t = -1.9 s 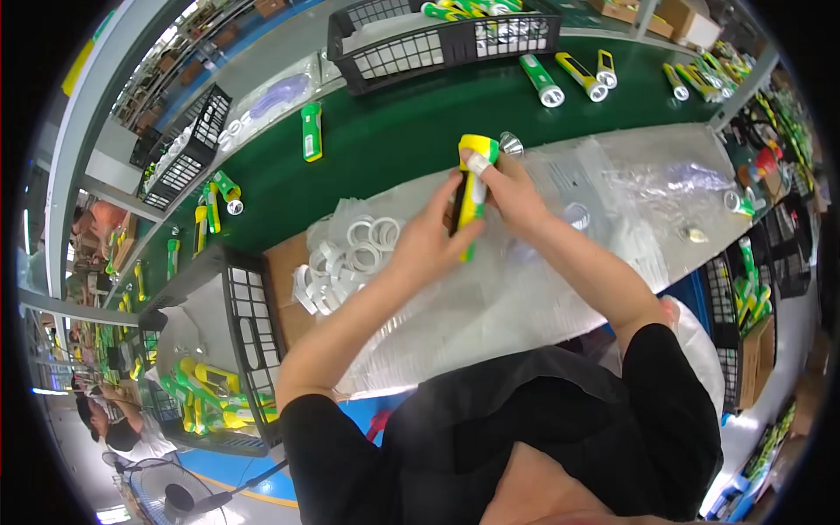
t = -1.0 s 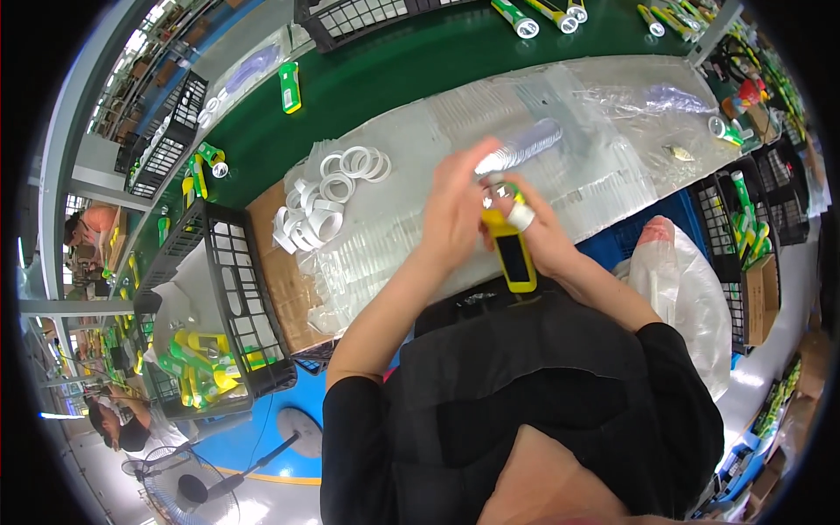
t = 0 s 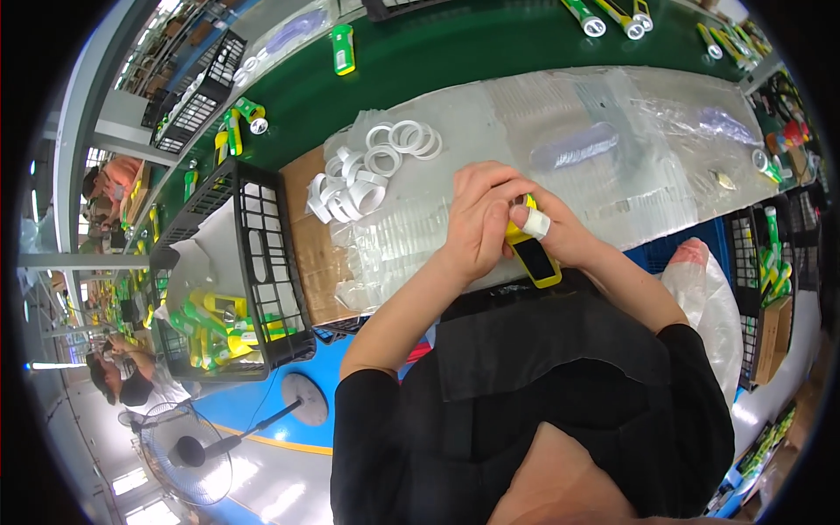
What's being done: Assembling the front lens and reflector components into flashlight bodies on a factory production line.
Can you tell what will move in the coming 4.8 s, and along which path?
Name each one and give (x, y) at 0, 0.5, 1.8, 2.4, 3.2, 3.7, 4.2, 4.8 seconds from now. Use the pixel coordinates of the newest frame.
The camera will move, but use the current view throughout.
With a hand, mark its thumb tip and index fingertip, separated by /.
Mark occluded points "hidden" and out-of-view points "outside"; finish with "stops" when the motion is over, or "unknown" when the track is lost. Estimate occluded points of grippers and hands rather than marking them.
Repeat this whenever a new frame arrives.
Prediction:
green and yellow flashlight: (532, 247) (509, 171) (540, 181) (546, 179) (565, 13) (580, 9) stops
green and yellow flashlight: (343, 50) (343, 50) (343, 50) (343, 50) (366, 30) (502, 102) (543, 244) (593, 235)
white plastic ring: (408, 136) (402, 133) (550, 142) (563, 142) (585, 29) (597, 22) stops
silver reflector cup: hidden hidden hidden hidden hidden (521, 54) (476, 178) (583, 185)
left hand: (508, 205)/(527, 186) (411, 155)/(400, 141) (559, 176)/(550, 141) (564, 183)/(561, 125) (396, 48)/(369, 31) (509, 141)/(484, 105) (486, 151)/(509, 148) (544, 171)/(538, 137)
right hand: (508, 212)/(490, 202) (495, 147)/(481, 125) (587, 153)/(569, 132) (564, 169)/(574, 127) (574, 22)/(591, 17) (491, 69)/(487, 85) (525, 216)/(507, 197) (595, 185)/(567, 169)

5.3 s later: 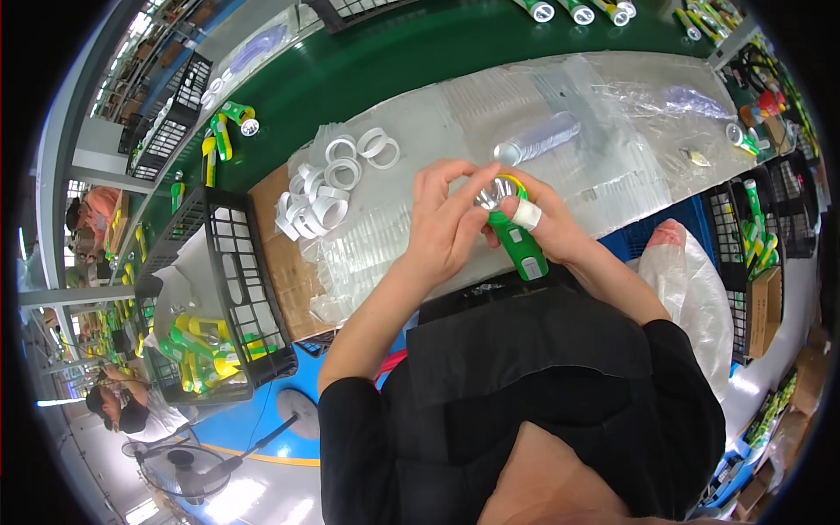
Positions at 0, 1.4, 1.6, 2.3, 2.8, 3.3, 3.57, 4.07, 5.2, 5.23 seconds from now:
green and yellow flashlight: (517, 236) (479, 195) (477, 195) (474, 183) (489, 191) (495, 194) (497, 192) (494, 194) (480, 230) (478, 235)
white plastic ring: (373, 142) (478, 91) (485, 101) (449, 140) (493, 143) (506, 140) (505, 137) (498, 139) (464, 219) (462, 224)
silver reflector cup: (495, 194) hidden hidden hidden hidden hidden hidden hidden (470, 213) (469, 218)
left hand: (476, 204)/(490, 167) (482, 120)/(469, 107) (493, 129)/(477, 114) (463, 178)/(450, 146) (506, 183)/(490, 147) (514, 179)/(503, 146) (516, 175)/(507, 141) (514, 173)/(501, 141) (507, 246)/(498, 159) (507, 252)/(501, 164)
right hand: (500, 198)/(478, 183) (458, 160)/(439, 141) (450, 168)/(434, 148) (469, 145)/(451, 104) (521, 158)/(501, 135) (529, 163)/(528, 138) (514, 161)/(531, 129) (507, 168)/(523, 117) (468, 264)/(455, 231) (472, 274)/(455, 242)

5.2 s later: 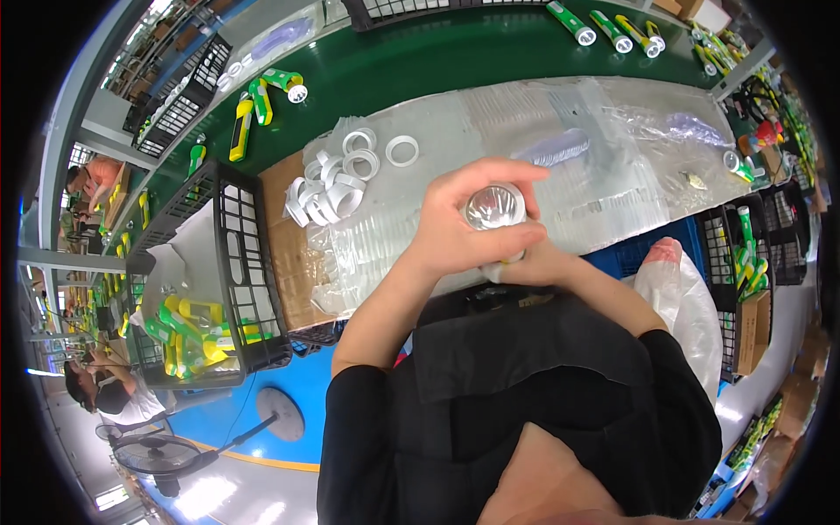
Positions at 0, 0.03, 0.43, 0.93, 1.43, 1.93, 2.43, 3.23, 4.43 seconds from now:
green and yellow flashlight: (500, 226) (498, 230) (491, 191) (486, 189) (540, 166) (547, 193) (520, 158) (486, 198) (492, 216)
white plastic ring: (493, 207) (491, 212) (469, 170) (451, 171) (490, 209) (484, 190) (477, 184) (462, 185) (469, 217)
silver reflector cup: (493, 207) (492, 212) (469, 170) (448, 171) (456, 176) (464, 181) (473, 187) (462, 184) (464, 219)
left hand: (531, 237)/(530, 156) (531, 242)/(533, 160) (510, 199)/(488, 116) (484, 181)/(471, 142) (470, 192)/(479, 176) (403, 199)/(418, 181) (519, 210)/(467, 139) (499, 204)/(485, 156) (496, 264)/(500, 200)
right hand: (482, 260)/(472, 227) (486, 270)/(471, 238) (476, 219)/(479, 180) (488, 214)/(498, 175) (545, 138)/(543, 115) (506, 186)/(513, 172) (568, 116)/(535, 118) (473, 223)/(475, 180) (476, 214)/(486, 194)

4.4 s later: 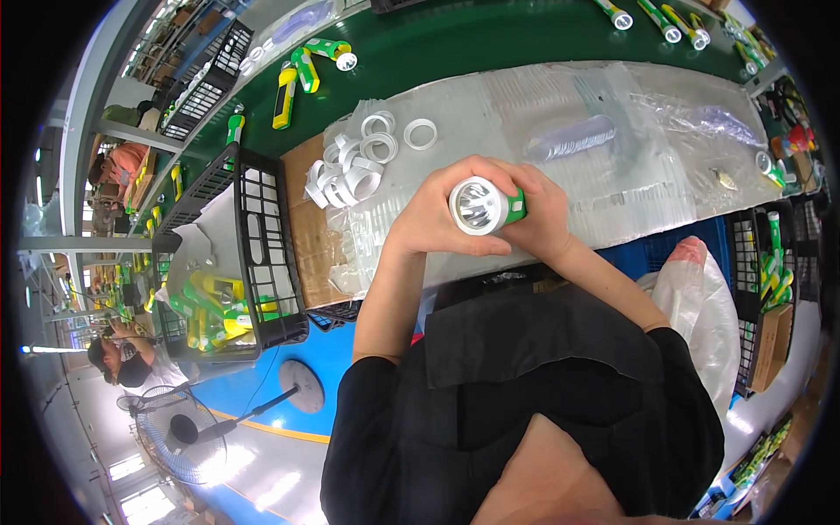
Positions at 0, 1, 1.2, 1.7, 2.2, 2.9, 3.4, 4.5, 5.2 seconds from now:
green and yellow flashlight: (505, 205) (493, 203) (502, 208) (507, 196) (516, 186) (596, 178) (633, 291) (675, 234) (540, 200)
white plastic ring: (478, 206) (483, 193) (481, 195) hidden hidden (472, 181) (456, 185) (466, 189) (464, 184)
silver reflector cup: (476, 206) (485, 192) (482, 195) hidden hidden (565, 147) (593, 262) (607, 144) (510, 126)
left hand: (505, 255)/(511, 190) (517, 207)/(498, 147) (506, 197)/(492, 156) (468, 147)/(477, 164) (482, 143)/(500, 177) (436, 141)/(493, 160) (424, 148)/(476, 161) (425, 152)/(484, 163) (430, 155)/(438, 144)
right hand: (493, 200)/(503, 181) (492, 231)/(487, 189) (500, 233)/(498, 188) (535, 220)/(526, 183) (570, 190)/(519, 168) (604, 225)/(596, 178) (640, 320)/(644, 278) (694, 282)/(662, 241) (516, 232)/(508, 188)

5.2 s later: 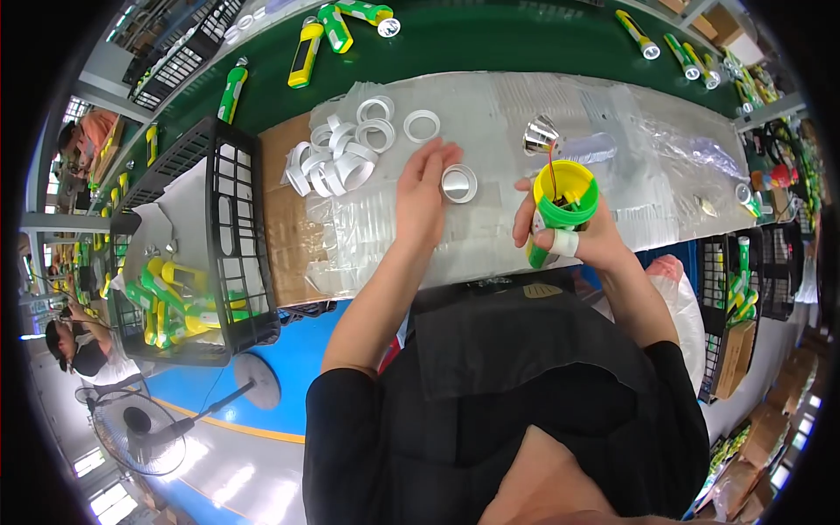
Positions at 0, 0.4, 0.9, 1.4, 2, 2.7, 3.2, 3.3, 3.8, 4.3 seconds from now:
green and yellow flashlight: (559, 214) (541, 249) (534, 262) (560, 225) (565, 208) (542, 207) (543, 213) (539, 212) (526, 183) (522, 177)
white plastic ring: (458, 184) (458, 184) (458, 183) (470, 182) (459, 150) (459, 150) (459, 150) (459, 150) (406, 165) (433, 160)
silver reflector cup: (539, 135) (505, 173) (534, 177) (561, 181) (572, 173) (537, 175) (534, 162) (533, 159) (529, 147) (527, 136)
left hand: (430, 150)/(437, 139) (468, 148)/(504, 135) (544, 238)/(546, 204) (472, 191)/(469, 144) (447, 176)/(432, 149) (525, 191)/(537, 144) (533, 187)/(555, 164) (531, 185)/(554, 162) (418, 170)/(405, 161) (449, 168)/(440, 162)
right hand: (537, 244)/(523, 196) (558, 245)/(498, 204) (517, 234)/(503, 198) (575, 187)/(538, 166) (581, 184)/(548, 148) (543, 193)/(519, 150) (538, 197)/(519, 171) (535, 196)/(517, 170) (539, 162)/(513, 128) (526, 150)/(510, 118)

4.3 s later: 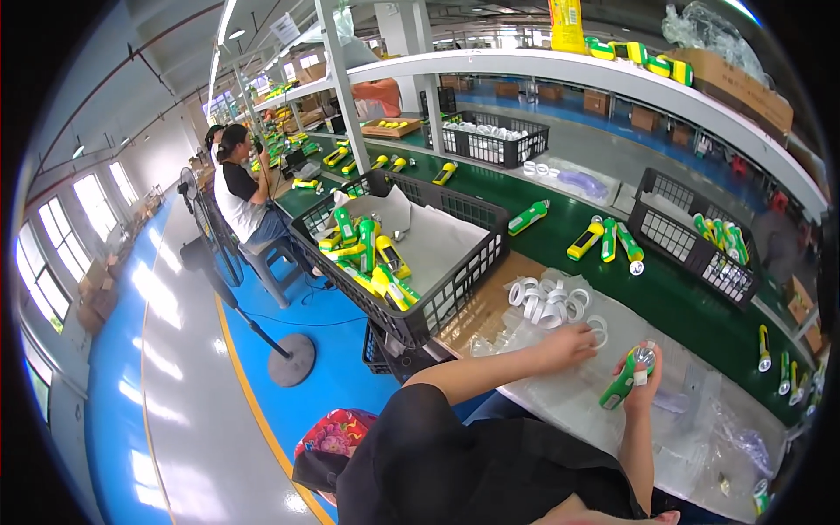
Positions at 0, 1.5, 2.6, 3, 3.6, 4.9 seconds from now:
green and yellow flashlight: (626, 377) (638, 375) (640, 371) (676, 344) (740, 308) (761, 338)
green and yellow flashlight: (629, 241) (629, 241) (629, 241) (629, 241) (635, 233) (620, 423)
white plastic ring: (595, 333) (666, 353) (667, 348) (695, 342) hidden (764, 347)
left hand: (591, 352)/(588, 346) (645, 384)/(656, 362) (643, 385)/(661, 344) (657, 369)/(670, 343) (644, 261)/(661, 258) (642, 399)/(655, 394)
right hand: (639, 359)/(641, 342) (662, 384)/(662, 363) (649, 370)/(661, 353) (688, 343)/(690, 334) (725, 320)/(737, 311) (626, 396)/(621, 388)

